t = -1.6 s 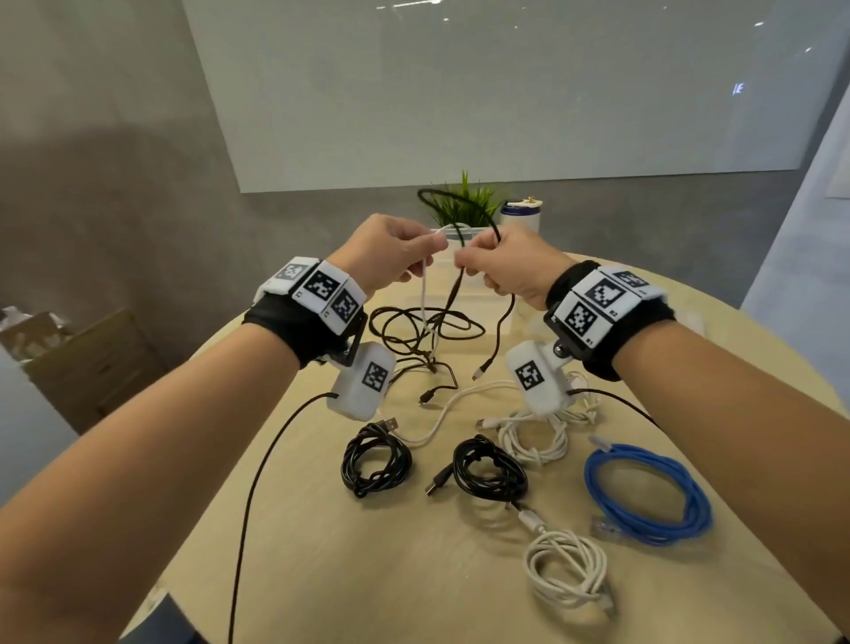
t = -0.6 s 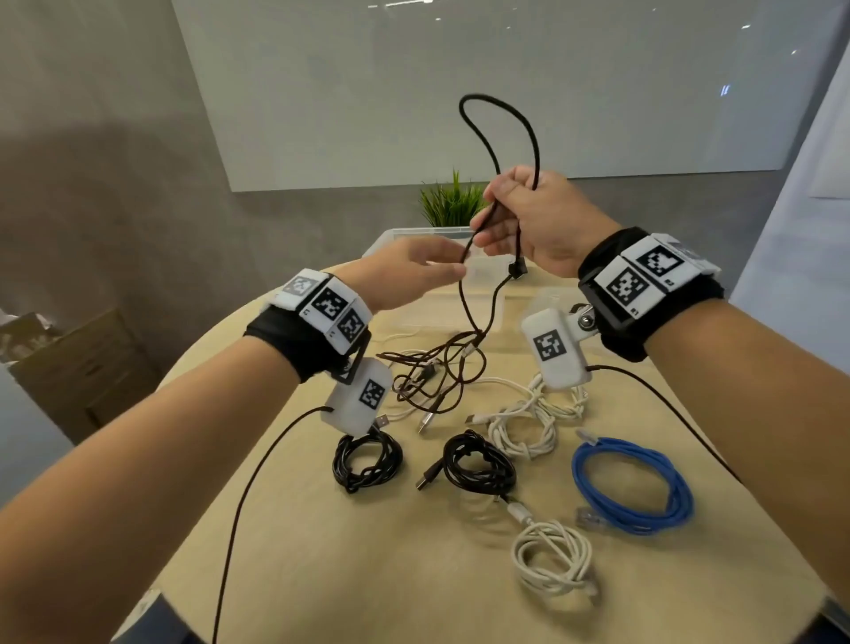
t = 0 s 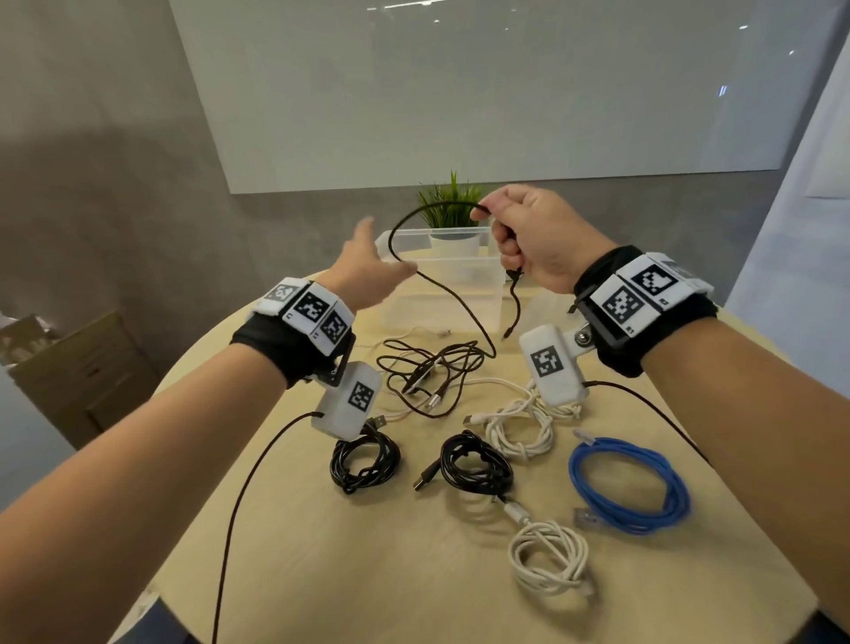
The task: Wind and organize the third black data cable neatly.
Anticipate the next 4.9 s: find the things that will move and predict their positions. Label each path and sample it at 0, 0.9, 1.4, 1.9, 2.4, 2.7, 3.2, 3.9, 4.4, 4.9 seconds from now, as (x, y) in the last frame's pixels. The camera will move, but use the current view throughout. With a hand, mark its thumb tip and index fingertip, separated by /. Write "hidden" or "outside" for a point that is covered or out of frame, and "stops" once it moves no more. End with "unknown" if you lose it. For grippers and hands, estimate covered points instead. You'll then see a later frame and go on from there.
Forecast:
black data cable with silver plugs: (445, 285) (424, 273) (464, 298) (427, 293) (473, 281) (472, 314) (436, 316) (470, 297) (438, 303) (461, 299)
left hand: (412, 263)/(378, 223) (360, 181)/(370, 199) (463, 313)/(462, 321) (411, 192)/(408, 217) (480, 294)/(475, 310) (463, 344)/(458, 356) (453, 231)/(445, 248) (463, 317)/(460, 325) (441, 247)/(452, 258) (408, 269)/(449, 270)
right hand: (490, 194)/(475, 213) (475, 246)/(474, 278) (497, 196)/(477, 207) (471, 230)/(462, 270) (518, 157)/(502, 185) (506, 195)/(488, 224) (460, 244)/(474, 288) (513, 160)/(490, 184) (449, 243)/(449, 266) (470, 237)/(470, 271)

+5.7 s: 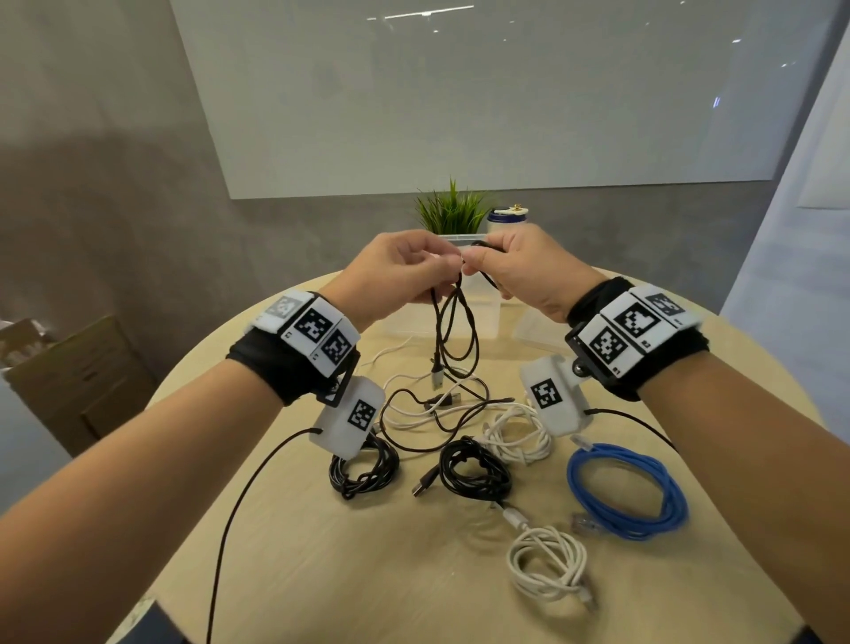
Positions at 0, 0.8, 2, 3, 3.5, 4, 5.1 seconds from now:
black data cable with silver plugs: (454, 312) (416, 277) (432, 289) (438, 283) (437, 256) (440, 276) (455, 272)
left hand: (452, 262)/(462, 261) (453, 250)/(462, 256) (424, 279)/(443, 269) (428, 226)/(444, 248) (377, 262)/(386, 277) (440, 304)/(446, 278) (439, 268)/(442, 276)
right hand: (461, 248)/(461, 272) (464, 231)/(460, 247) (469, 224)/(459, 239) (460, 270)/(457, 284) (492, 191)/(481, 208) (485, 191)/(473, 212) (479, 219)/(464, 241)

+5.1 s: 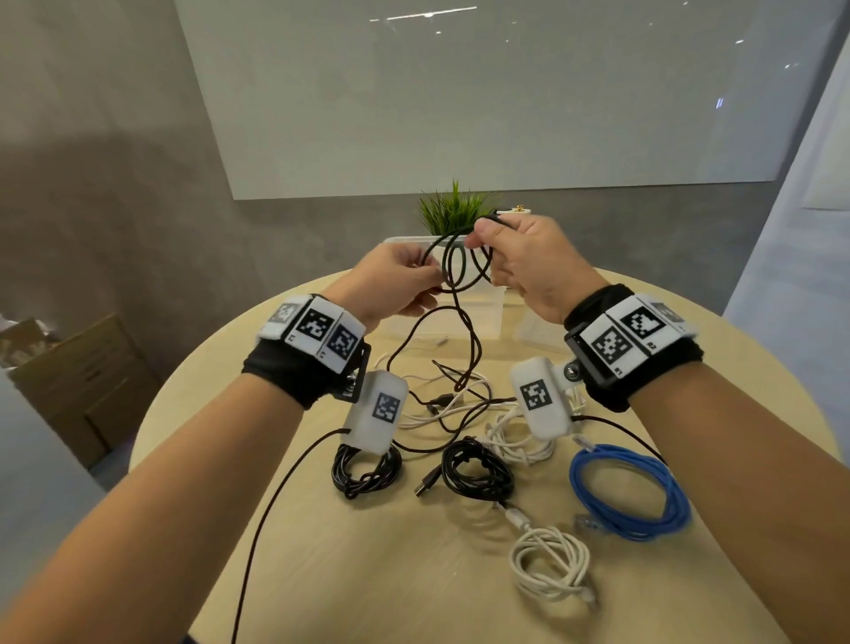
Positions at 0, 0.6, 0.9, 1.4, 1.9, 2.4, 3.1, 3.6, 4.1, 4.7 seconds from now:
black data cable with silver plugs: (458, 272) (445, 232) (462, 246) (478, 241) (482, 271) (447, 277) (485, 247) (498, 250) (449, 265) (459, 257)
left hand: (442, 269)/(445, 276) (394, 207)/(394, 200) (427, 231)/(432, 236) (430, 275)/(429, 288) (463, 296)/(476, 297) (448, 226)/(446, 236) (419, 259)/(410, 267) (461, 285)/(466, 300) (451, 246)/(452, 249) (438, 249)/(439, 251)
right hand: (482, 220)/(467, 242) (502, 228)/(492, 246) (498, 198)/(494, 223) (544, 193)/(536, 196) (504, 212)/(487, 215) (446, 237)/(459, 275) (537, 202)/(541, 221) (535, 192)/(513, 200) (451, 227)/(451, 261) (479, 202)/(483, 240)

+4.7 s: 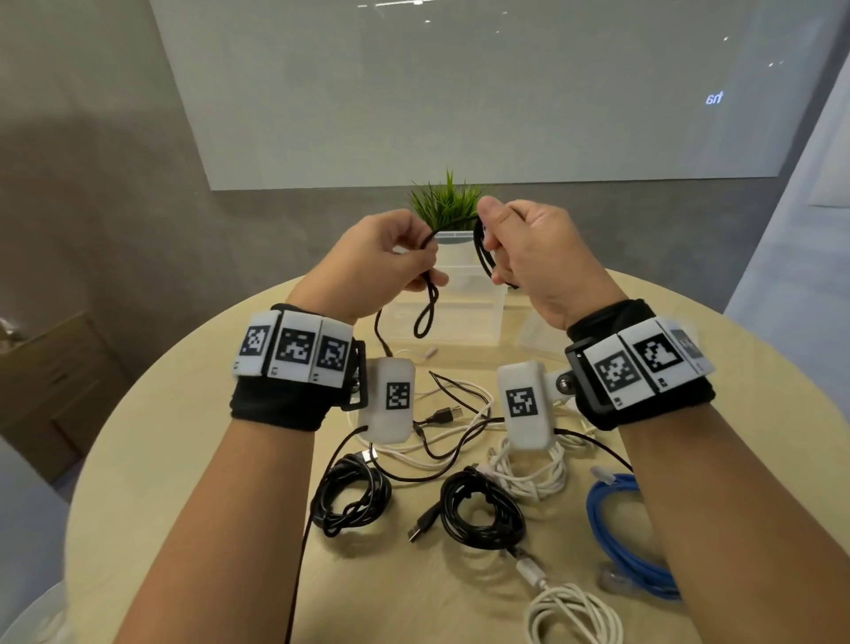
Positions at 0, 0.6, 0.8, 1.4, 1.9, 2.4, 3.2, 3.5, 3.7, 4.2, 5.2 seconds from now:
black data cable with silver plugs: (458, 259) (478, 249) (479, 250) (447, 266) (462, 262) (449, 262) (464, 272) (471, 267) (484, 264) (505, 234) (455, 245)
left hand: (433, 250)/(435, 252) (448, 291)/(441, 276) (435, 288)/(447, 281) (342, 227)/(374, 210) (431, 266)/(432, 263) (429, 228)/(427, 188) (453, 235)/(453, 296) (460, 261)/(448, 266) (427, 222)/(427, 240) (462, 284)/(469, 293) (424, 213)/(442, 215)
right hand: (482, 196)/(486, 239) (505, 190)/(492, 224) (503, 193)/(486, 225) (463, 251)/(463, 284) (479, 216)/(473, 251) (465, 234)/(452, 265) (478, 229)/(471, 257) (495, 214)/(487, 241) (492, 208)/(507, 245) (539, 163)/(520, 183) (461, 217)/(455, 258)

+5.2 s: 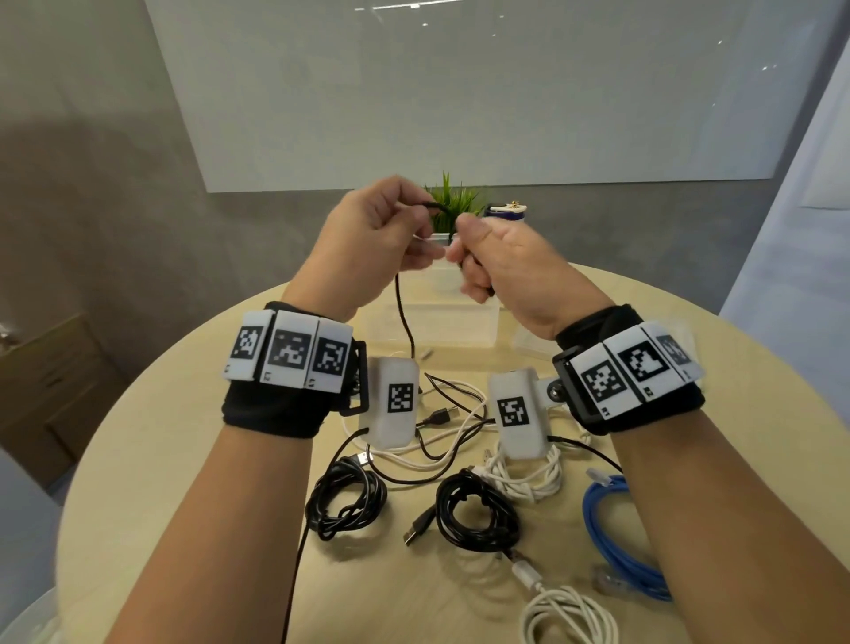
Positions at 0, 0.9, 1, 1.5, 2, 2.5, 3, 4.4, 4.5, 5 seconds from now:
black data cable with silver plugs: (449, 246) (499, 228) (493, 234) (464, 288) (438, 329) (455, 329) stops
left hand: (418, 214)/(436, 216) (455, 317)/(467, 324) (452, 319)/(464, 328) (445, 243)/(447, 252) (442, 284)/(424, 319) (410, 290)/(423, 288) (410, 285)/(417, 287) (460, 332)/(462, 300) (464, 335)/(464, 306) (450, 326)/(453, 314)
right hand: (455, 218)/(449, 259) (524, 160)/(495, 191) (493, 180)/(476, 211) (473, 222)/(461, 265) (453, 269)/(435, 300) (458, 287)/(448, 308) (450, 287)/(442, 300) (459, 303)/(440, 255) (459, 306)/(436, 275) (460, 300)/(442, 295)

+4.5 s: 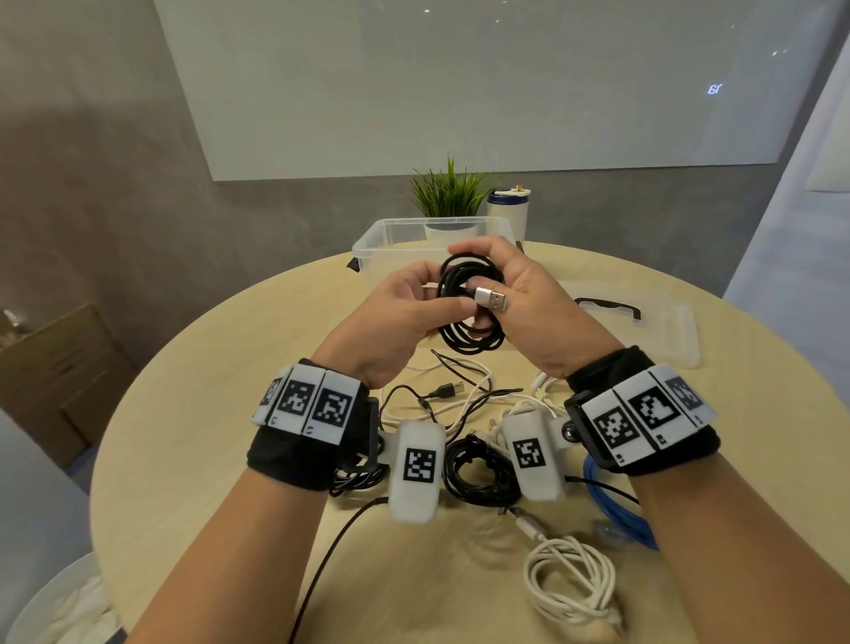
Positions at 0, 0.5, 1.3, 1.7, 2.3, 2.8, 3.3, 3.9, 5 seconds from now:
black data cable with silver plugs: (470, 303) (468, 303) (464, 294) (460, 285) (461, 287) (476, 300) (465, 297) (467, 294) (483, 300)
left hand: (472, 307)/(471, 280) (458, 298)/(461, 287) (463, 293)/(462, 308) (459, 287)/(473, 296) (458, 303)/(457, 295) (461, 290)/(473, 294) (446, 290)/(458, 296) (439, 301)/(460, 288) (462, 311)/(463, 310)
right hand: (467, 280)/(445, 249) (468, 274)/(451, 268) (478, 271)/(458, 260) (477, 265)/(456, 241) (472, 278)/(456, 250) (489, 253)/(455, 252) (493, 273)/(472, 251) (475, 264)/(456, 276) (480, 268)/(460, 259)

